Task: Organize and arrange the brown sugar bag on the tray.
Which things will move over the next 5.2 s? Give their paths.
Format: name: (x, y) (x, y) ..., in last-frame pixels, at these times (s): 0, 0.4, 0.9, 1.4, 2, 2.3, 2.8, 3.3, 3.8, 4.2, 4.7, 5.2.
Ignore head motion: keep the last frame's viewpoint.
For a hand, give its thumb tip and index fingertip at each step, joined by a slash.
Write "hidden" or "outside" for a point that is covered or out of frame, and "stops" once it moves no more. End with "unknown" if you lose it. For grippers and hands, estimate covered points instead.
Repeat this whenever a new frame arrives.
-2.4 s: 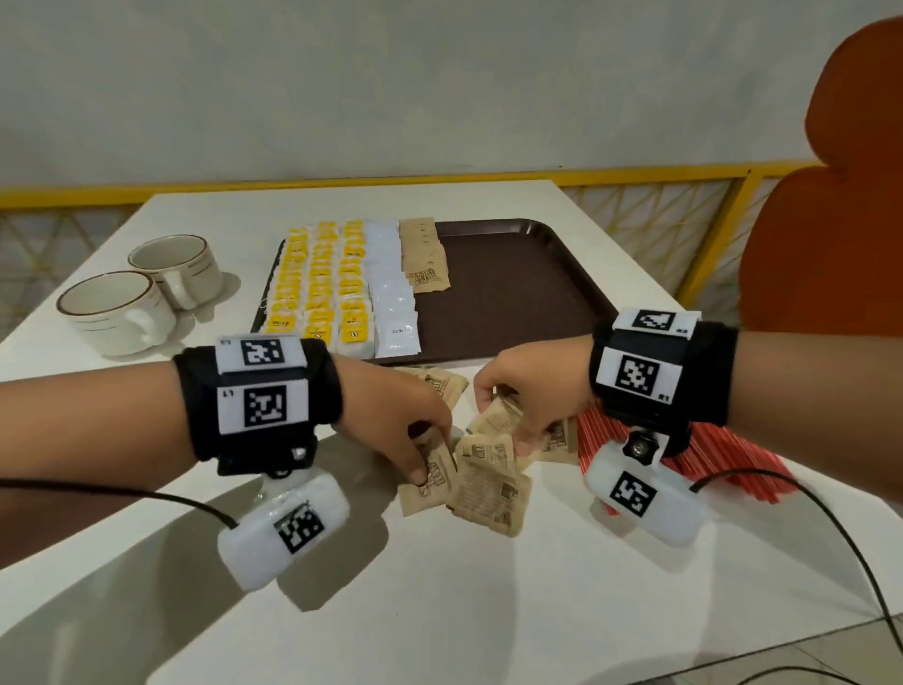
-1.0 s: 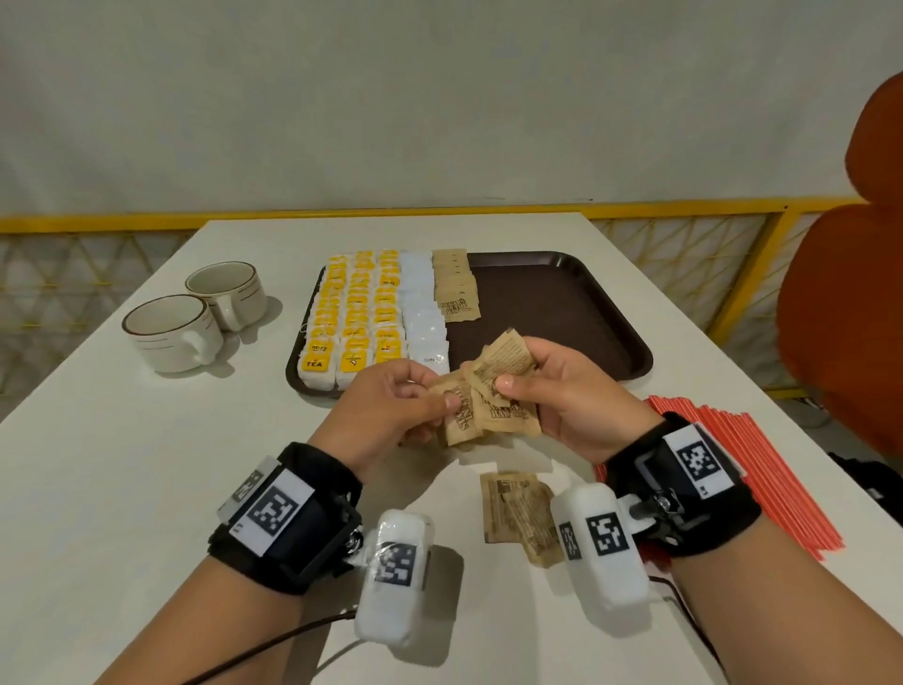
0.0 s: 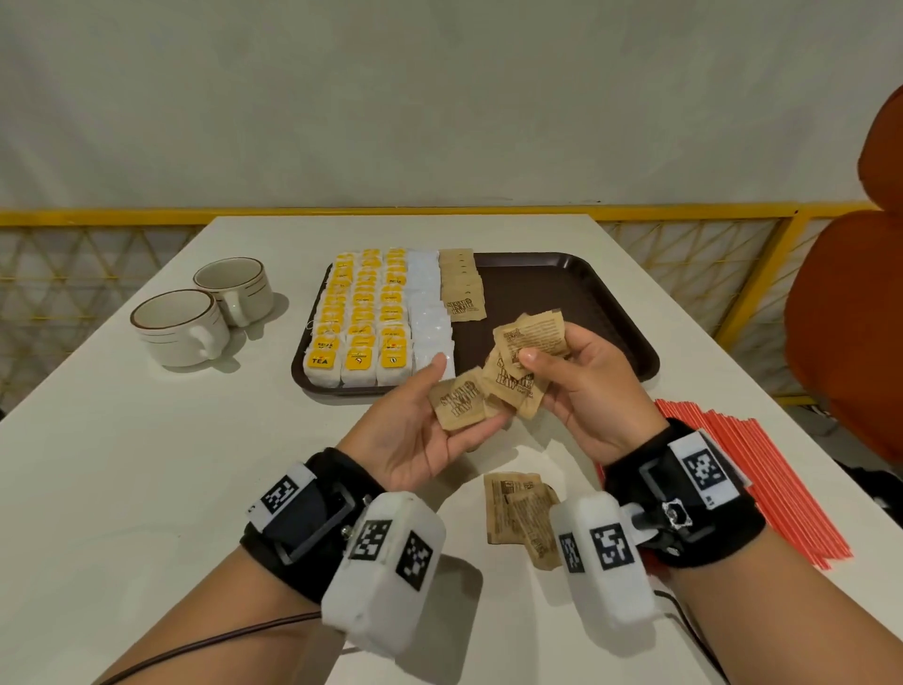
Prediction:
bunch of brown sugar packets: (505, 373) (508, 383) (483, 367) (465, 400) (451, 399) (456, 391) (460, 382) (458, 398) (458, 415) (456, 396) (447, 394) (494, 281)
left hand: (451, 354)/(497, 376) (497, 410)/(518, 402) (457, 363)/(481, 357) (438, 343)/(509, 376) (419, 335)/(473, 354) (419, 336)/(489, 360) (416, 333)/(495, 359) (417, 338)/(499, 361) (413, 341)/(505, 392) (435, 333)/(494, 368) (399, 323)/(481, 364) (417, 285)/(428, 297)
right hand: (524, 354)/(513, 328) (528, 346)/(518, 326) (523, 348)/(510, 335) (473, 340)/(460, 347) (508, 343)/(513, 331) (495, 360)/(501, 348) (502, 358)/(502, 318) (447, 404)/(450, 341) (468, 455)/(417, 372) (441, 440)/(420, 370) (449, 397)/(431, 367) (497, 285)/(497, 276)

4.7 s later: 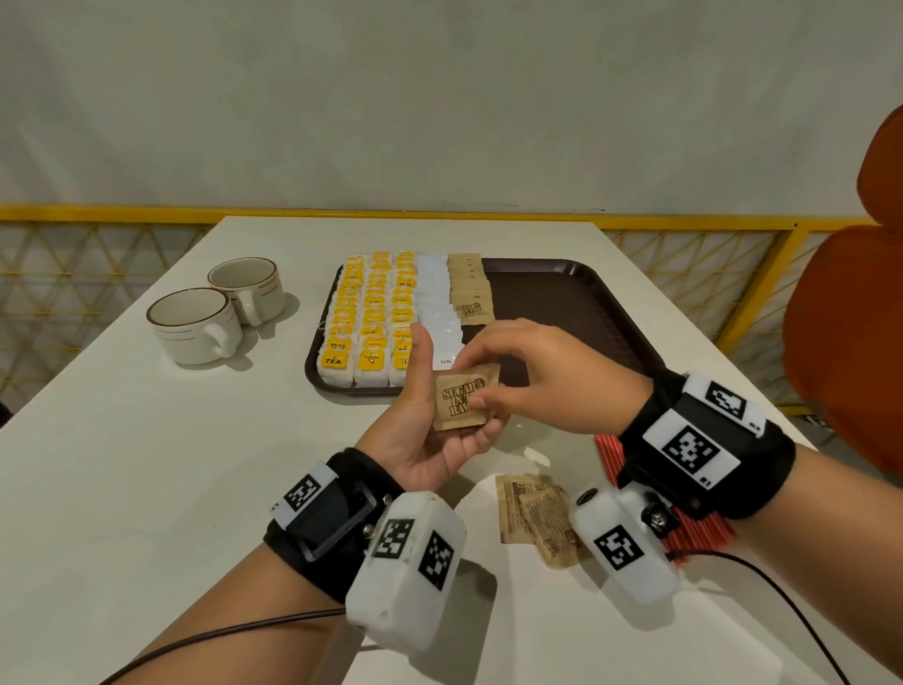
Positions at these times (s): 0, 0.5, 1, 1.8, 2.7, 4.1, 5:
bunch of brown sugar packets: (464, 395) (510, 286) (487, 312) (478, 317) (487, 322) (481, 327) (480, 319)
left hand: (420, 325)/(497, 367) (435, 288)/(445, 300) (445, 268)/(449, 265) (463, 275)/(466, 272) (468, 296)/(467, 298) (459, 299)/(457, 299) (451, 287)/(447, 287)
right hand: (466, 399)/(449, 368) (513, 290)/(514, 282) (496, 310)/(498, 299) (490, 319)/(499, 300) (493, 321)/(496, 320) (484, 347)/(480, 324) (513, 288)/(513, 280)

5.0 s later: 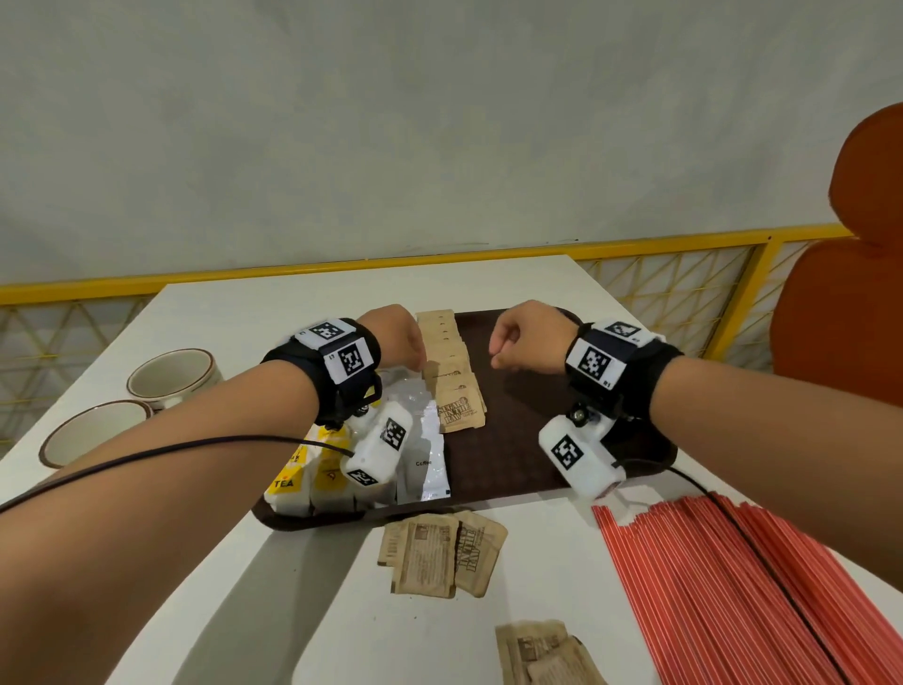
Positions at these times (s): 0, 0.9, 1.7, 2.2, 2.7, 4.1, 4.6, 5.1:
bunch of brown sugar packets: (459, 401) (463, 408) (455, 404) (463, 423) stops
bunch of brown sugar packets: (442, 552) (442, 552) (442, 552) (442, 550) (439, 549) (450, 468) (466, 492) (454, 475)
small bunch of brown sugar packets: (546, 655) (546, 655) (546, 655) (546, 655) (535, 628) (513, 446) (517, 463) (548, 427)
left hand: (421, 362)/(418, 360) (445, 382)/(443, 377) (434, 369)/(427, 366) (428, 530)/(446, 523) (420, 597)/(441, 546) (443, 485)/(443, 440) (471, 481)/(498, 480) (448, 477)/(480, 468)
right hand: (492, 361)/(492, 354) (474, 416)/(477, 393) (469, 430)/(464, 408) (557, 624)/(490, 568) outside/(506, 643) (512, 489)/(544, 473) (499, 524)/(490, 473) (555, 443)/(546, 431)

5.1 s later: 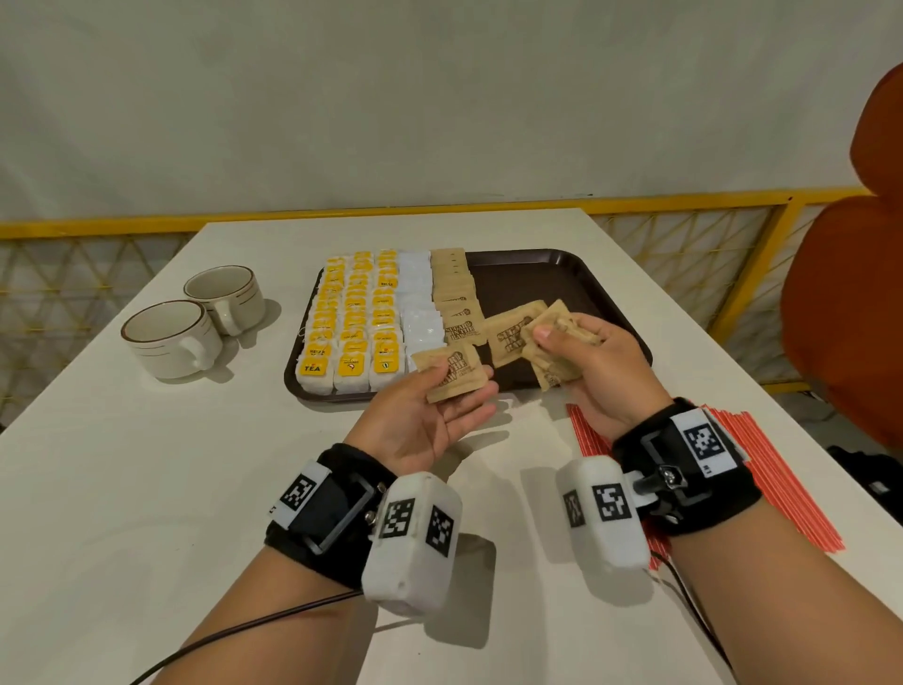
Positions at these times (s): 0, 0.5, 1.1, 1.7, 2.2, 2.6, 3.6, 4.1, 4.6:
bunch of brown sugar packets: (453, 371) (451, 363) (431, 370) (428, 377) (424, 371) (422, 368) (458, 398) (462, 395) (422, 376)
small bunch of brown sugar packets: (539, 340) (507, 381) (501, 379) (506, 372) (487, 374) (521, 393) (528, 385) (472, 424) (471, 512)
left hand: (446, 361)/(474, 360) (459, 349)/(487, 347) (462, 363)/(468, 348) (450, 367)/(458, 352) (457, 362)/(456, 348) (447, 361)/(451, 338) (427, 326)/(481, 356) (438, 336)/(488, 353) (394, 315)/(442, 346)
right hand: (536, 334)/(530, 326) (486, 371)/(484, 364) (490, 370)/(486, 342) (495, 366)/(500, 345) (483, 366)/(484, 359) (497, 376)/(483, 342) (503, 358)/(521, 315) (484, 367)/(471, 335) (474, 454)/(484, 426)

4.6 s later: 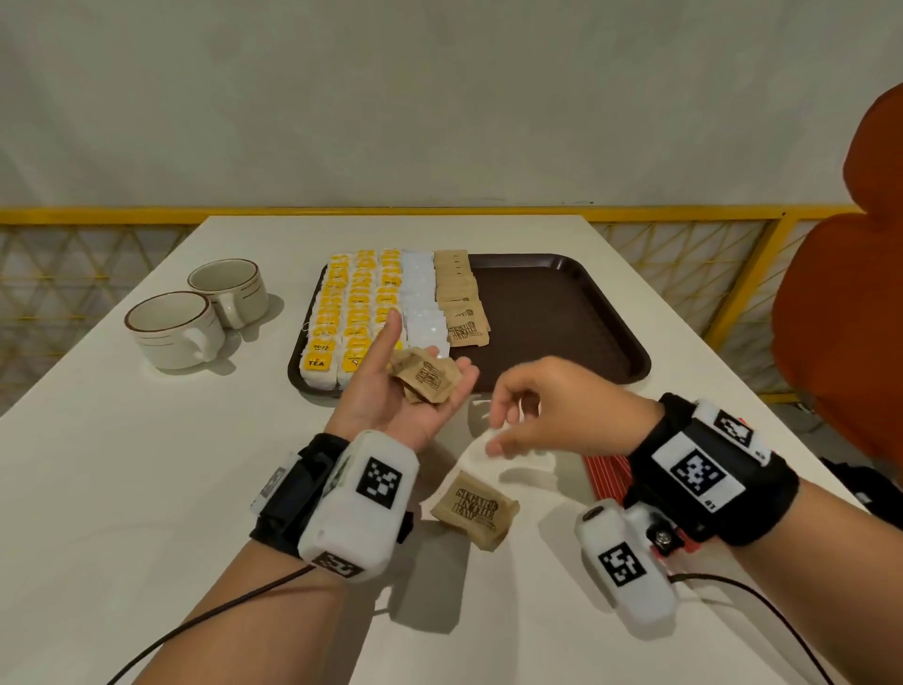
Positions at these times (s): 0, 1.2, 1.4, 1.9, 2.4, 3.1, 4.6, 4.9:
bunch of brown sugar packets: (425, 374) (453, 399) (451, 392) (449, 387) (462, 377) (389, 278) (456, 291) (487, 332)
left hand: (403, 312)/(447, 345) (437, 325)/(497, 356) (439, 328)/(488, 351) (487, 401)/(490, 374) (494, 369)/(504, 363) (420, 268)/(423, 267) (460, 261)/(485, 254) (469, 305)/(471, 313)
right hand: (479, 451)/(489, 425) (452, 447)/(429, 368) (449, 426)/(428, 374) (470, 410)/(433, 362) (472, 378)/(470, 370) (484, 337)/(484, 320) (460, 281)/(456, 279) (489, 328)/(491, 329)

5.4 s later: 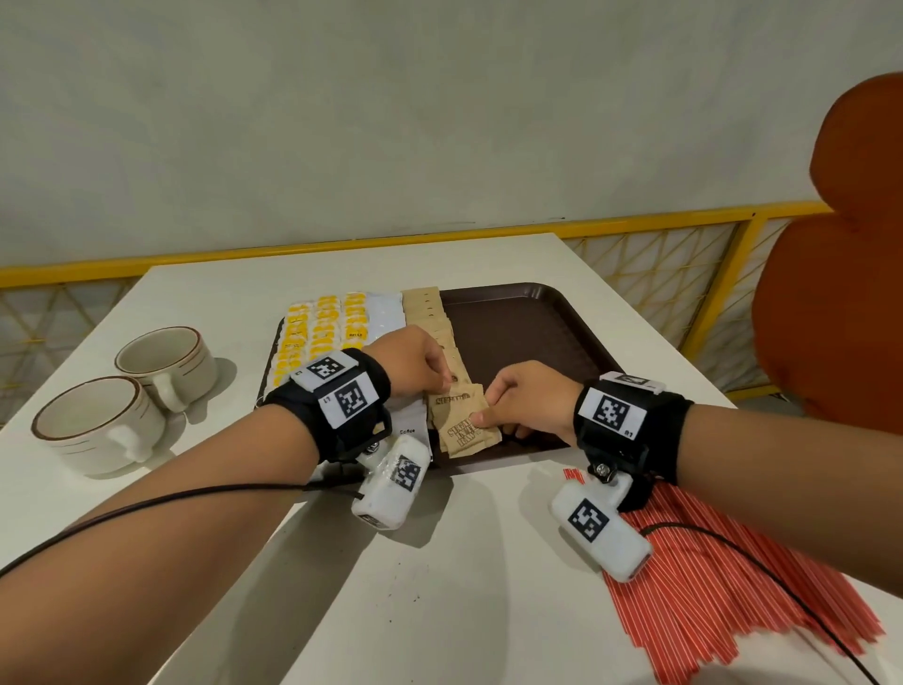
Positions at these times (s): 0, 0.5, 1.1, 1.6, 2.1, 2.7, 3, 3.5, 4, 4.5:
left hand: (450, 382)/(447, 384) (432, 360)/(439, 371) (382, 398)/(400, 397) (396, 388)/(411, 387) (390, 383)/(408, 382) (406, 358)/(416, 356) (409, 356)/(416, 357) (405, 344)/(409, 347) (405, 340)/(410, 343) (431, 360)/(423, 357)
right hand: (470, 420)/(486, 410) (465, 428)/(484, 420) (484, 417)/(483, 415) (486, 409)/(475, 399) (478, 396)/(452, 381) (450, 368)/(448, 358) (448, 359)/(459, 361) (448, 351)/(455, 350) (459, 353)/(462, 349) (458, 363)/(464, 354)

